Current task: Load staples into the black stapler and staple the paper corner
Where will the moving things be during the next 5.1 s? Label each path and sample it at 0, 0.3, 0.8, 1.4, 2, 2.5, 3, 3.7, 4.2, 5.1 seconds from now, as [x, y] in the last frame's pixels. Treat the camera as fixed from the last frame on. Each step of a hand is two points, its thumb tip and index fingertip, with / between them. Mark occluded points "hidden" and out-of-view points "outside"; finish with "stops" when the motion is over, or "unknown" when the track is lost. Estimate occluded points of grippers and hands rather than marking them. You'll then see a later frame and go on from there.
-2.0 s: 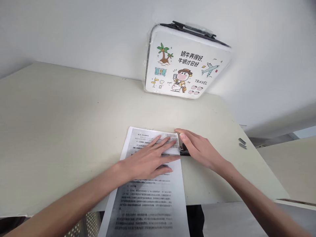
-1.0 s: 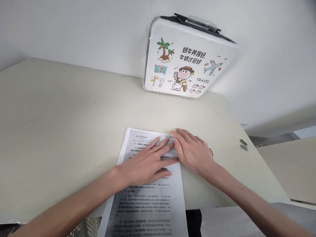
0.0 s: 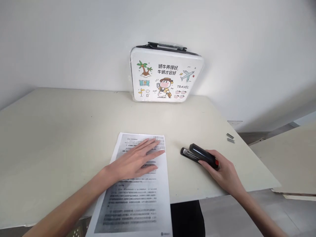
black stapler with orange button: [199, 155] [204, 155] [221, 154] [212, 145] [153, 129] [152, 129] [153, 129] [147, 133] [152, 130] [157, 124]
printed paper sheets: [136, 180] [139, 177] [192, 148] [208, 142] stops
silver staple strip: hidden hidden hidden hidden hidden hidden [134, 134] [129, 133] [126, 131] hidden
left hand: [156, 169]/[165, 153] [111, 191]/[121, 165] [177, 156]/[177, 138] [169, 137]/[168, 129] [133, 122]/[134, 126] [125, 117]/[128, 122] [124, 117]/[126, 122] [127, 122]/[136, 124] [127, 124]/[133, 124] [142, 133]/[147, 128]
right hand: [201, 160]/[202, 155] [207, 161]/[206, 156] [226, 161]/[225, 154] [217, 152]/[215, 146] [157, 132]/[156, 128] [164, 124]/[158, 126] [165, 124]/[159, 124] [159, 136]/[150, 135] [163, 134]/[155, 134] [171, 130]/[161, 125]

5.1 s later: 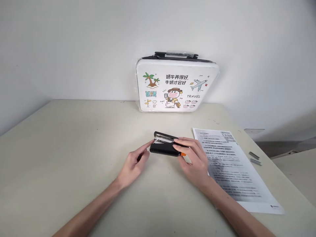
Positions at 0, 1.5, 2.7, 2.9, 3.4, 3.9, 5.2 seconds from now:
black stapler with orange button: [167, 145] [140, 122] stops
silver staple strip: hidden [136, 152] [274, 170] stops
left hand: [150, 153]/[155, 145] [129, 142]/[139, 142] [133, 141]/[140, 138] [133, 142]/[140, 140] [139, 210]/[138, 209] [140, 203]/[140, 199] [147, 192]/[145, 188]
right hand: [184, 151]/[172, 148] [134, 157]/[137, 153] [276, 182]/[268, 178] [253, 195]/[242, 191] [251, 207]/[238, 200] [251, 198]/[241, 191] [233, 187]/[228, 172]

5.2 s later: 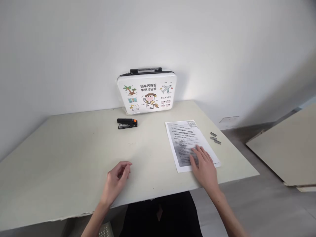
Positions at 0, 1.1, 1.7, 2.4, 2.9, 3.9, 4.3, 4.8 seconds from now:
black stapler with orange button: [127, 123] [127, 123] [127, 123] [125, 127] [118, 130] stops
printed paper sheets: [189, 143] [127, 165] stops
silver staple strip: [217, 142] [217, 142] hidden hidden hidden [139, 133] [139, 133] [136, 133]
silver staple strip: [213, 134] [213, 134] hidden hidden [134, 128] [138, 131] stops
silver staple strip: [214, 138] [214, 138] hidden hidden hidden [140, 132] [140, 133] [138, 134]
left hand: [130, 166]/[131, 167] [118, 172]/[118, 151] [113, 167]/[118, 156] [112, 166]/[118, 156] [113, 166]/[118, 156] [111, 167]/[117, 158] stops
right hand: [191, 158]/[191, 150] [211, 146]/[223, 138] [166, 128]/[166, 124] [133, 130]/[133, 126] [127, 133]/[124, 128] [135, 138]/[133, 130] [138, 137]/[138, 130] [132, 136]/[131, 131]

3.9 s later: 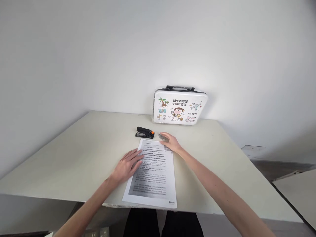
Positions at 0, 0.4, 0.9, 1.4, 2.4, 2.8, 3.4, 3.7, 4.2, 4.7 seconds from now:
black stapler with orange button: [145, 133] [145, 133] [145, 133] [145, 133] [145, 133] [147, 132] [168, 145] [201, 170] [204, 176] [204, 177]
silver staple strip: [163, 139] [162, 138] [159, 138] stops
left hand: [140, 163]/[144, 157] [140, 163]/[143, 157] [139, 163]/[143, 157] [139, 163]/[143, 157] [141, 159]/[143, 153] [148, 131]/[147, 128] [169, 147]/[167, 142] [204, 173]/[198, 167] [197, 182]/[195, 171] [196, 177]/[191, 175]
right hand: [160, 143]/[159, 135] [162, 142]/[163, 136] [157, 140]/[157, 135] [180, 148]/[180, 144] [212, 181]/[207, 182] [212, 180]/[207, 181] [212, 177]/[207, 180] [223, 171]/[216, 168] [223, 171]/[214, 170] [219, 173]/[211, 170]

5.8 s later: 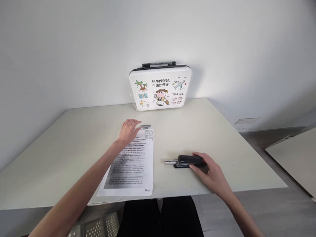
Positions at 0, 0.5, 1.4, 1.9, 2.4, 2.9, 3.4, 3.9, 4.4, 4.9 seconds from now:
printed paper sheets: [130, 159] [130, 159] [130, 159] [130, 159] [130, 159] [130, 159] [130, 159] [130, 159] [130, 162] [139, 188]
silver staple strip: [143, 126] [139, 124] [166, 155] [169, 160] [168, 160] [169, 163] hidden hidden hidden hidden
left hand: [139, 128]/[142, 124] [138, 125]/[138, 125] [166, 157]/[169, 154] [172, 162]/[173, 162] [171, 163]/[172, 161] [168, 166]/[168, 163] [183, 167]/[180, 159] [184, 170]/[178, 162] [132, 133]/[129, 132] [143, 145]/[141, 144]

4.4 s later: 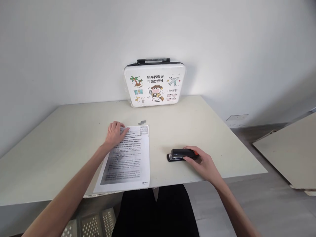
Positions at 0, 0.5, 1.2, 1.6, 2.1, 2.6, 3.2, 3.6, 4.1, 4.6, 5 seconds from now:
black stapler with orange button: [183, 155] [182, 155] [182, 155] [183, 154] [184, 153] [182, 155] [175, 156] stops
printed paper sheets: [126, 156] [135, 180] [141, 180] [142, 180] [145, 186] stops
left hand: [128, 129]/[125, 128] [138, 139]/[137, 139] [140, 138]/[140, 139] [139, 137]/[138, 140] [148, 144]/[148, 139] [168, 175]/[171, 156] [168, 178]/[169, 154] [168, 177]/[170, 153] unknown
right hand: [186, 157]/[185, 151] [186, 157]/[185, 152] [186, 157]/[185, 152] [185, 157]/[185, 151] [185, 156]/[185, 150] [184, 146]/[181, 145] [167, 142]/[166, 144] [166, 143]/[165, 142] stops

